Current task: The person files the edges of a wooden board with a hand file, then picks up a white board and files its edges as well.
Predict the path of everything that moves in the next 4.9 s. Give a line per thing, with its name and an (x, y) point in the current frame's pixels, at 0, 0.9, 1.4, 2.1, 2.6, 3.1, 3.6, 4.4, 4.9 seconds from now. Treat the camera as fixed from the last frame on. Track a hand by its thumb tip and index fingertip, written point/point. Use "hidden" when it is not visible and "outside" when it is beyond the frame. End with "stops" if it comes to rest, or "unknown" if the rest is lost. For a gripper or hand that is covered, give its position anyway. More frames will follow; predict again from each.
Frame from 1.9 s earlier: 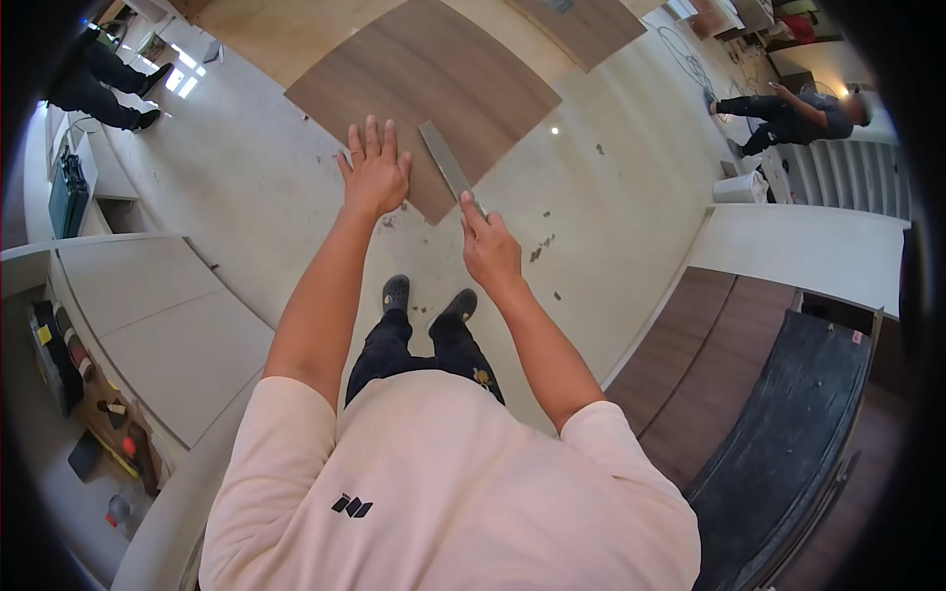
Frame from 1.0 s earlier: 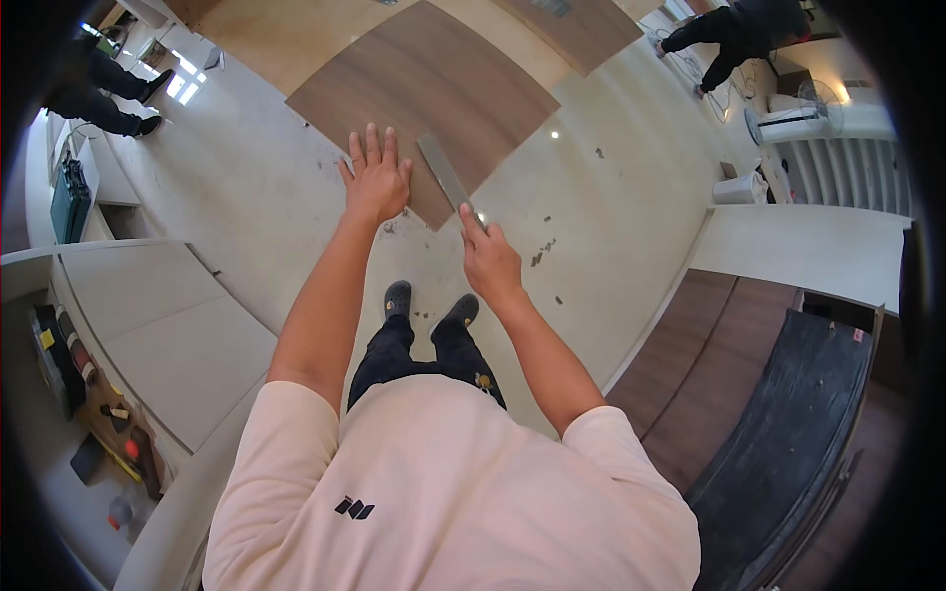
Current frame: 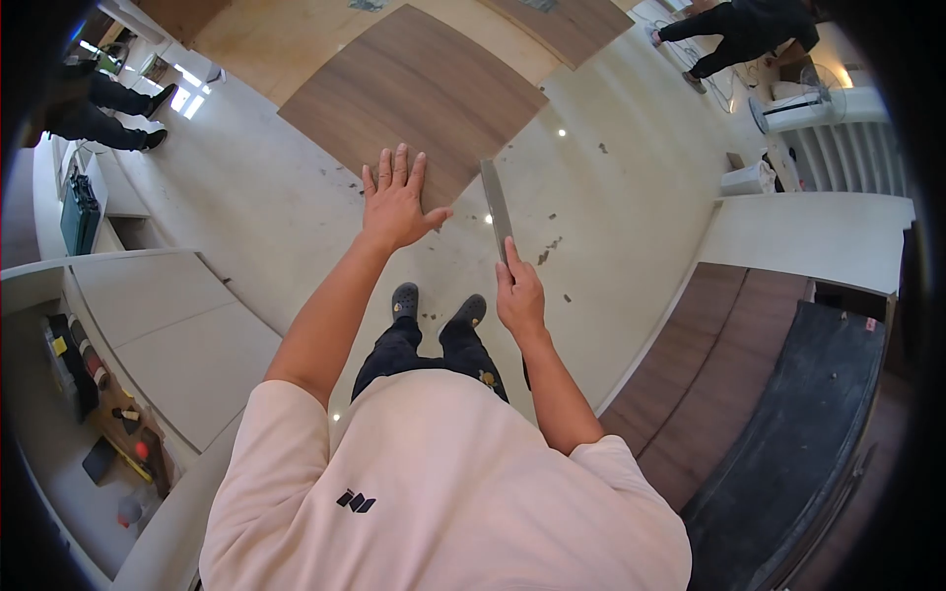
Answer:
flat metal hand file: (497, 210) (530, 237) (535, 249) (522, 288) (501, 237) (485, 141) (486, 124) (477, 120) (526, 175)
brown wood-grain board: (412, 103) (431, 110) (433, 110) (403, 104) (403, 104) (420, 101) (421, 100) (419, 101) (404, 102)
left hand: (444, 211)/(420, 154) (418, 197)/(398, 169) (446, 240)/(426, 184) (456, 263)/(441, 215) (428, 178)/(421, 150) (431, 138)/(408, 108) (432, 137)/(408, 108) (436, 139)/(412, 109) (510, 258)/(519, 229)
right hand: (498, 267)/(506, 238) (529, 292)/(540, 265) (538, 301)/(549, 273) (524, 334)/(545, 307) (502, 290)/(516, 263) (497, 191)/(500, 166) (503, 178)/(504, 154) (505, 171)/(501, 145) (534, 231)/(539, 206)

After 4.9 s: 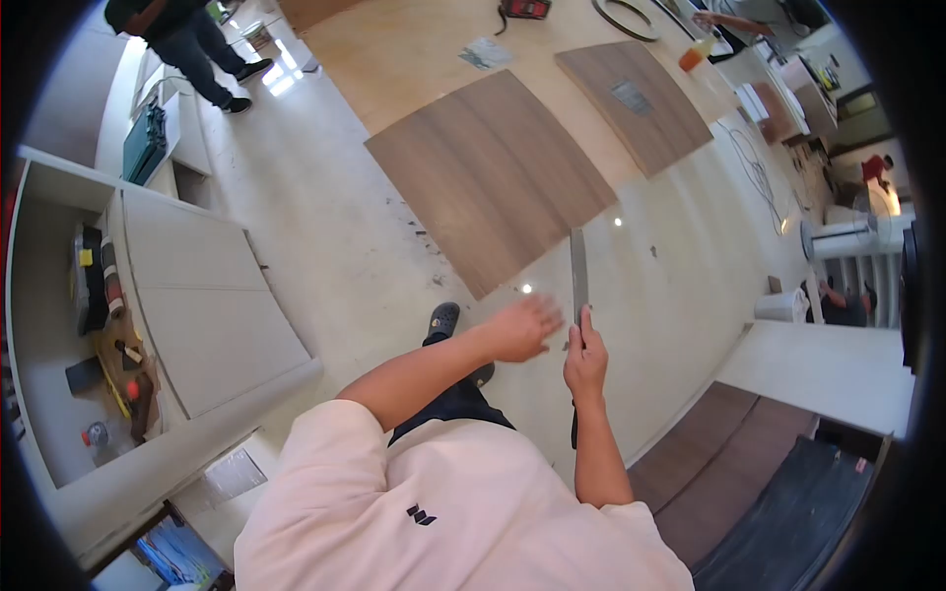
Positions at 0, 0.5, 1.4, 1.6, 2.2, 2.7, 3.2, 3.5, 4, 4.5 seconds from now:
flat metal hand file: (579, 276) (545, 267) (558, 241) (561, 211) (554, 237) (556, 210) (549, 238) (545, 233) (535, 243) (571, 251)
left hand: (543, 349)/(559, 324) (505, 207)/(490, 171) (504, 210)/(490, 174) unknown
right hand: (572, 330)/(583, 308) (550, 320)/(555, 295) (566, 294)/(569, 272) (568, 270)/(572, 247) (562, 289)/(565, 266) (564, 265)/(567, 242) (558, 289)/(561, 267) (553, 291)/(556, 266) (547, 296)/(550, 271) (572, 307)/(579, 283)

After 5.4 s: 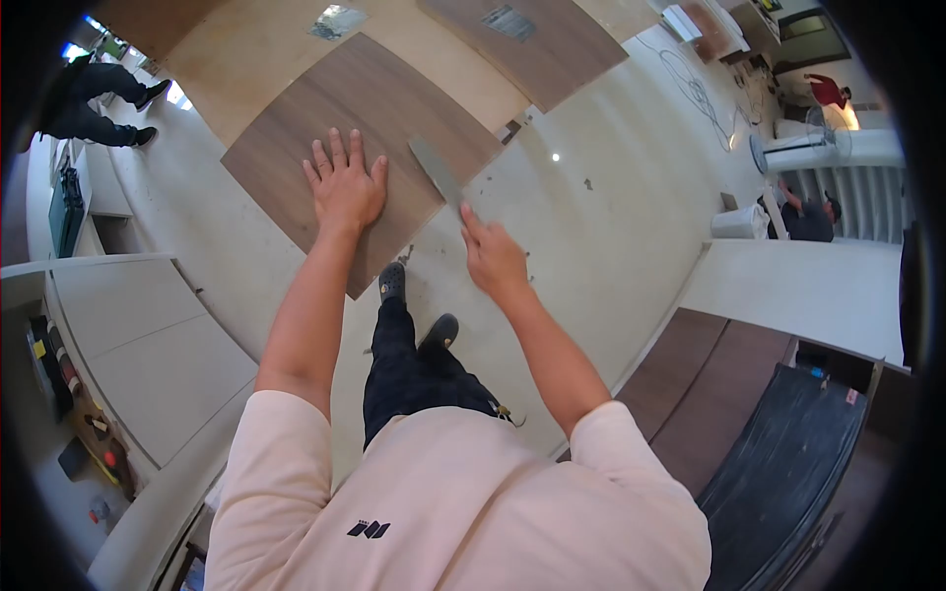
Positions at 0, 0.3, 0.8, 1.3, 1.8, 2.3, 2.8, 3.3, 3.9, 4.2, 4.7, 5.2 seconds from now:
flat metal hand file: (439, 177) (425, 170) (430, 208) (418, 193) (438, 161) (439, 160) (443, 195) (447, 179) (462, 168) (457, 142) (473, 177) (472, 163)
right hand: (465, 240)/(463, 211) (454, 230)/(452, 203) (456, 264)/(451, 237) (446, 250)/(441, 221) (460, 221)/(461, 194) (466, 222)/(463, 192) (467, 251)/(464, 225) (470, 231)/(468, 205) (486, 227)/(483, 200) (483, 201)/(480, 174) (493, 232)/(493, 207) (494, 216)/(491, 191)

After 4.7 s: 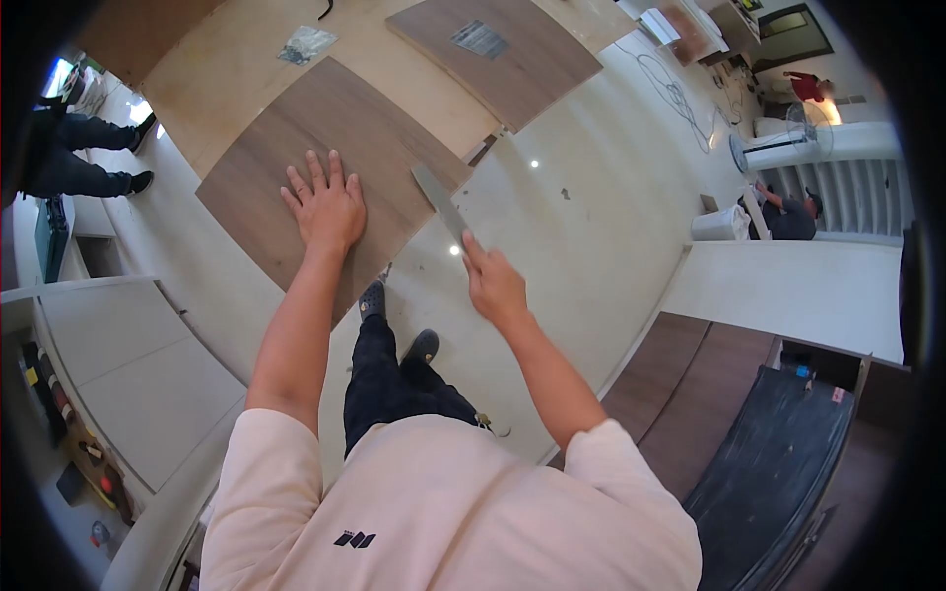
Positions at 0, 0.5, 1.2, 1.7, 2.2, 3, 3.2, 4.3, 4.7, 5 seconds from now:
flat metal hand file: (442, 205) (441, 190) (431, 216) (412, 178) (408, 207) (392, 252) (383, 217) (402, 192) (413, 214) (412, 231)
right hand: (463, 260)/(462, 235) (464, 244)/(460, 218) (457, 258)/(452, 236) (438, 232)/(435, 206) (436, 268)/(432, 241) (421, 298)/(415, 272) (415, 278)/(408, 250) (428, 252)/(424, 224) (438, 267)/(435, 238) (438, 276)/(432, 250)

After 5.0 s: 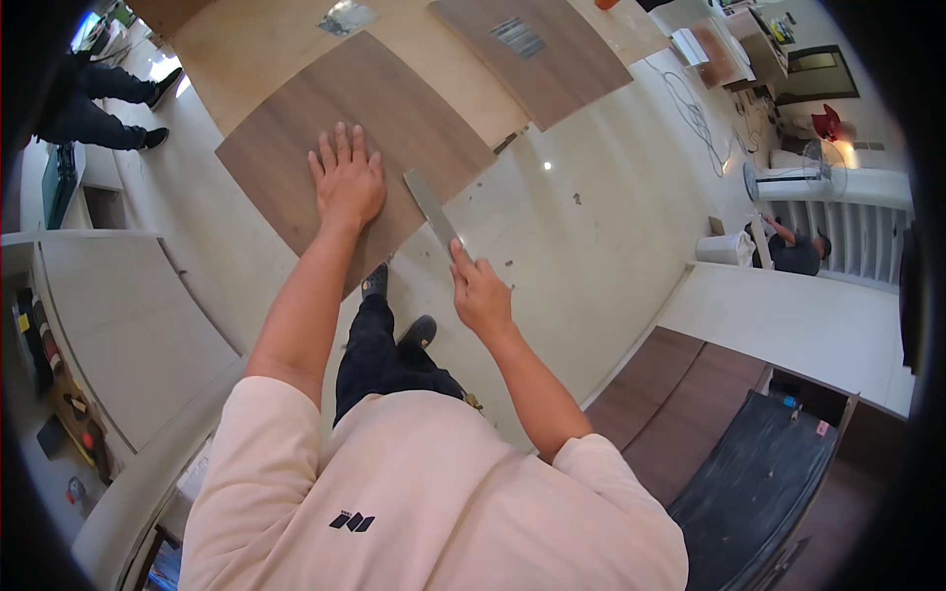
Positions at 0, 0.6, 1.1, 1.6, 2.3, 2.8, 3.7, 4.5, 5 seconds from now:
flat metal hand file: (433, 213) (439, 170) (431, 197) (479, 195) (468, 136) (476, 169) (482, 136) (482, 171) (480, 135)
brown wood-grain board: (359, 154) (370, 155) (371, 148) (371, 141) (377, 145) (382, 142) stops
right hand: (454, 260)/(451, 233) (456, 232)/(456, 204) (451, 260)/(450, 231) (492, 257)/(494, 230) (491, 195)/(487, 171) (500, 216)/(495, 192) (511, 187)/(501, 166) (507, 215)/(501, 192) (502, 193)/(497, 168)

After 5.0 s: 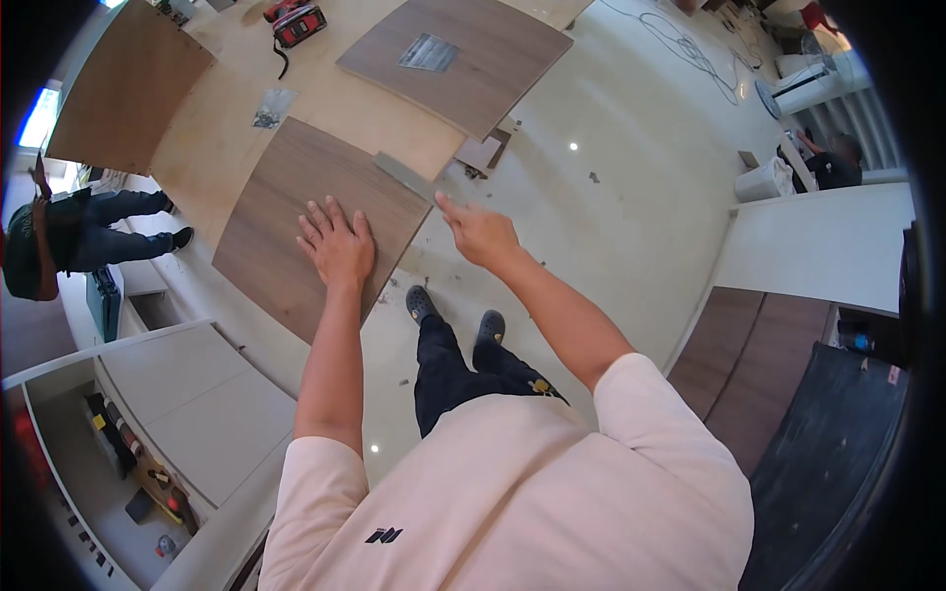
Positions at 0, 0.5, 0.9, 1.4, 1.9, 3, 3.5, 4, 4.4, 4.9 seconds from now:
flat metal hand file: (408, 179) (434, 155) (455, 205) (409, 198) (410, 199) (415, 183) (411, 215) (475, 195) (440, 227) (412, 222)
right hand: (450, 227)/(438, 203) (470, 202)/(463, 177) (491, 259)/(484, 234) (449, 243)/(437, 220) (456, 253)/(443, 230) (449, 231)/(439, 205) (449, 263)/(442, 239) (501, 252)/(500, 222) (477, 279)/(469, 255) (450, 268)/(441, 245)

